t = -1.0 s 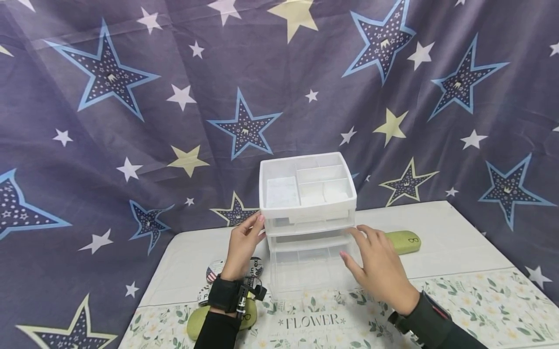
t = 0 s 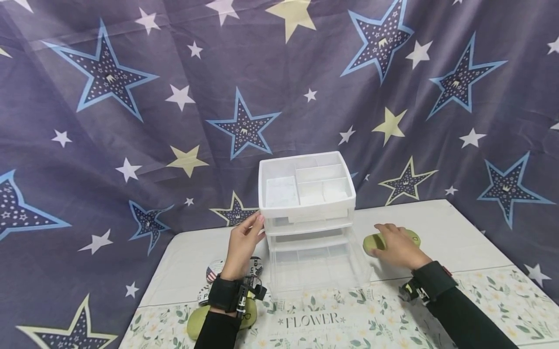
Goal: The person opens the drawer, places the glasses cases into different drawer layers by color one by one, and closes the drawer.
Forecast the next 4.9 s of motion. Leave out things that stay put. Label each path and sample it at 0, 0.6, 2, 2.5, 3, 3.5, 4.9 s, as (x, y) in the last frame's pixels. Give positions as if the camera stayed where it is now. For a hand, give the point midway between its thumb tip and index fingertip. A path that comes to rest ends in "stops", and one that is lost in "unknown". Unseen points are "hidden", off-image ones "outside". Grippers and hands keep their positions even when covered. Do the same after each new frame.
green glasses case: (391, 242) (390, 242) (392, 242) (392, 237) (389, 229) (386, 227) (359, 227)
right hand: (361, 236) (366, 241) (375, 245) (376, 239) (373, 234) (370, 231) (345, 233)

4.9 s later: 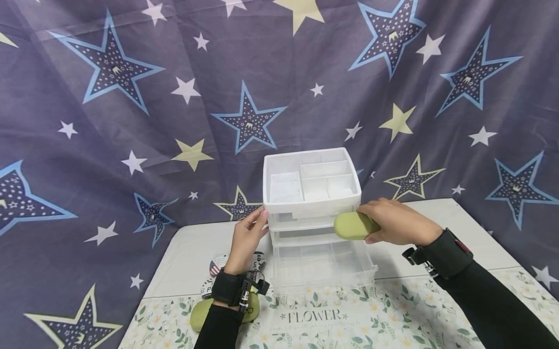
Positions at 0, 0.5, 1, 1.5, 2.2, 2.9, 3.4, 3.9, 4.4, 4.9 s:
green glasses case: (366, 225) (353, 227) (339, 233) (330, 240) (325, 250) (323, 257) stops
right hand: (350, 230) (339, 234) (327, 240) (316, 246) (312, 255) (312, 262) (312, 263) (322, 262) (330, 263) (332, 261)

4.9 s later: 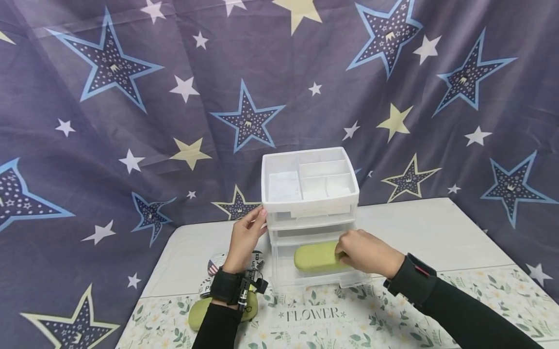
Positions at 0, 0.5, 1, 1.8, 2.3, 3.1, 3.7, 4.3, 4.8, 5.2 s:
green glasses case: (324, 256) (323, 250) (322, 244) (321, 239) stops
left hand: (255, 207) (255, 207) (254, 207) (255, 208) (255, 207) (255, 207) (255, 208) (255, 208) (255, 208) (248, 218)
right hand: (330, 259) (329, 253) (326, 246) (326, 242) (324, 242) (338, 219) (347, 206) (345, 206) stops

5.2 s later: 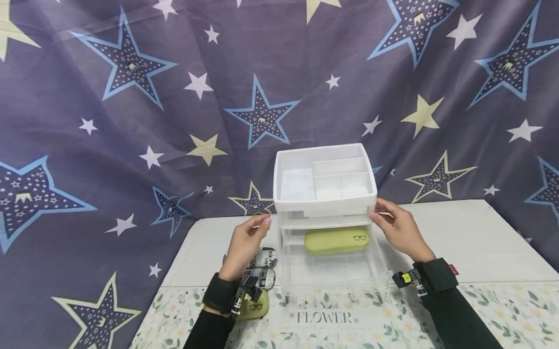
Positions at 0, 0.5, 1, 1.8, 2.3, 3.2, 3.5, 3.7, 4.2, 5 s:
green glasses case: (236, 305) (236, 305) (236, 305) (235, 306) (236, 307) (233, 293) (228, 278) (224, 266) (238, 247) (281, 236)
left hand: (260, 217) (254, 251) (242, 284) (233, 303) (234, 306) (228, 292) (224, 278) (221, 267) (234, 249) (275, 239)

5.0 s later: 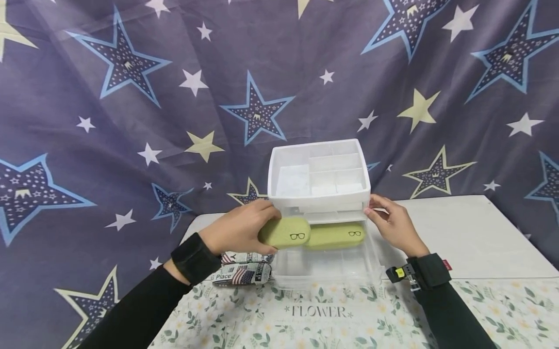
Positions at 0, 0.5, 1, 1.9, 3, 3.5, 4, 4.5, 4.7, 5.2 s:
green glasses case: (274, 232) (301, 233) (323, 245) (334, 258) stops
left hand: (268, 235) (293, 236) (310, 247) (324, 258) (330, 260) (330, 260) (329, 260) (334, 254) (333, 253) (333, 264)

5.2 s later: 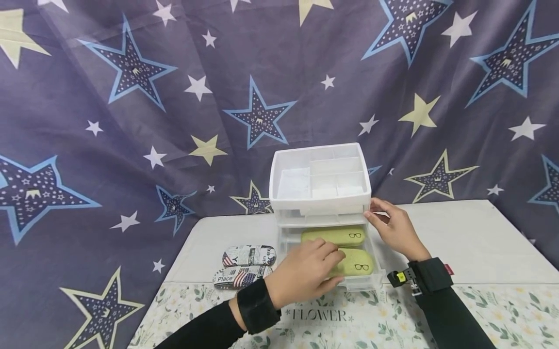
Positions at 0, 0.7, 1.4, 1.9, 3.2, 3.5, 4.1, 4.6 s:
clear plastic drawer: (329, 261) (329, 261) (330, 261) (329, 261) (328, 254) (328, 253) (327, 246) (326, 240)
left hand: (333, 266) (326, 280) (323, 281) (324, 279) (321, 269) (321, 267) (318, 258) (318, 249)

